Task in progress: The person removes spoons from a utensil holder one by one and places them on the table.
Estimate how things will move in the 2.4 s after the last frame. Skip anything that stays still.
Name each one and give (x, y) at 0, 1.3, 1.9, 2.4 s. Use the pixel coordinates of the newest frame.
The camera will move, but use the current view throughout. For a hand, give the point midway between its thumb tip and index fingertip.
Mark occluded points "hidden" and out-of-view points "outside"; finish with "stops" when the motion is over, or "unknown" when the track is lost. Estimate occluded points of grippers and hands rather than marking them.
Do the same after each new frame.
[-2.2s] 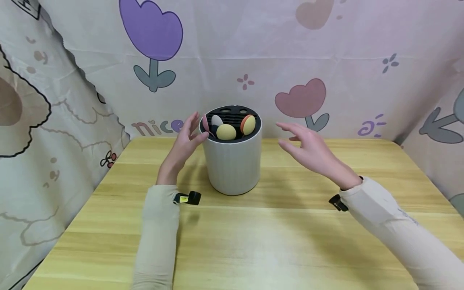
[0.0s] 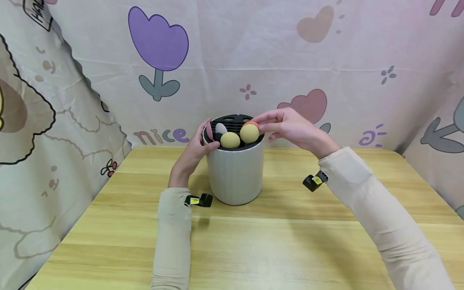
orange plastic spoon: (253, 124) (253, 120) (254, 106) (261, 85)
right hand: (249, 127) (251, 116) (252, 100) (259, 79)

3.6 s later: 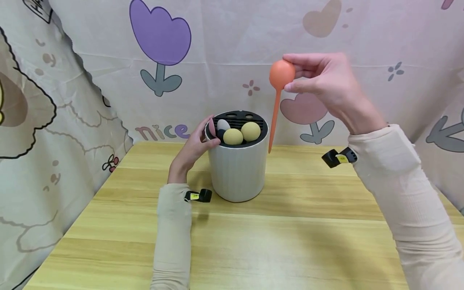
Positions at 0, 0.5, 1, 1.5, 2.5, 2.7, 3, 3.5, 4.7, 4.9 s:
orange plastic spoon: (281, 76) (280, 101) (279, 124) (280, 139) (277, 161) (277, 166) (276, 171) (273, 176) stops
right hand: (279, 74) (279, 99) (276, 124) (277, 139) (275, 162) (274, 167) (273, 173) (269, 177) stops

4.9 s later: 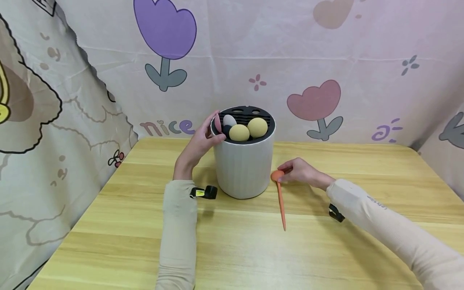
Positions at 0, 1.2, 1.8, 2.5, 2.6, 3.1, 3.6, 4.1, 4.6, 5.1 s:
right hand: (274, 176) (278, 160) (281, 140) (284, 126) (283, 124) (272, 122) (263, 120) (257, 120) (255, 125) (256, 126)

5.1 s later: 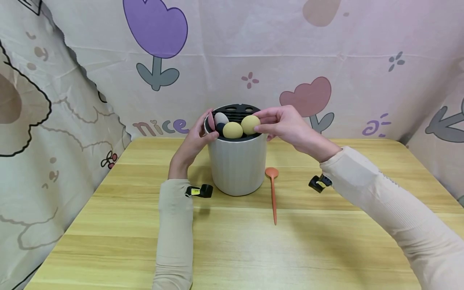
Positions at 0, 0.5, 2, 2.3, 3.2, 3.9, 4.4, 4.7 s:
yellow plastic spoon: (250, 125) (253, 118) (269, 74) (271, 71) (268, 83) (262, 114) (267, 123) (268, 128)
right hand: (249, 124) (252, 115) (267, 71) (271, 66) (268, 75) (259, 111) (264, 121) (265, 126)

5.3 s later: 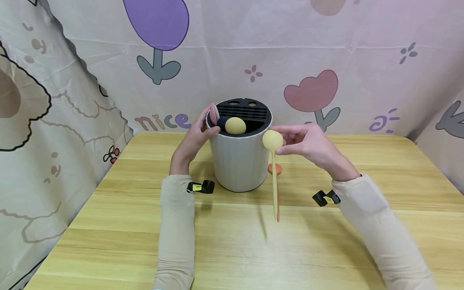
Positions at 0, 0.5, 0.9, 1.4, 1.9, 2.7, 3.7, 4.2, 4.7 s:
yellow plastic spoon: (273, 140) (278, 147) (286, 155) (289, 160) (288, 165) (289, 167) stops
right hand: (270, 140) (275, 148) (282, 155) (285, 161) (285, 165) (286, 167) (291, 159) (286, 138) (282, 129)

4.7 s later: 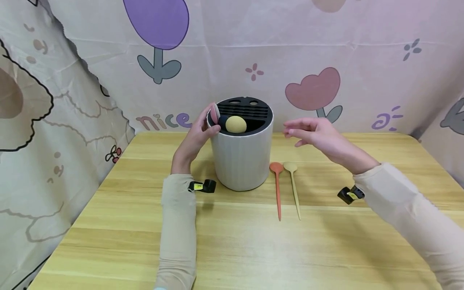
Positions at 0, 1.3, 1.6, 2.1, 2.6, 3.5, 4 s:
yellow plastic spoon: (236, 124) (236, 124) (236, 124) (236, 124) (238, 125) (247, 120) (249, 108)
right hand: (283, 128) (249, 116) (241, 118) (235, 121) (237, 124) (246, 119) (249, 107)

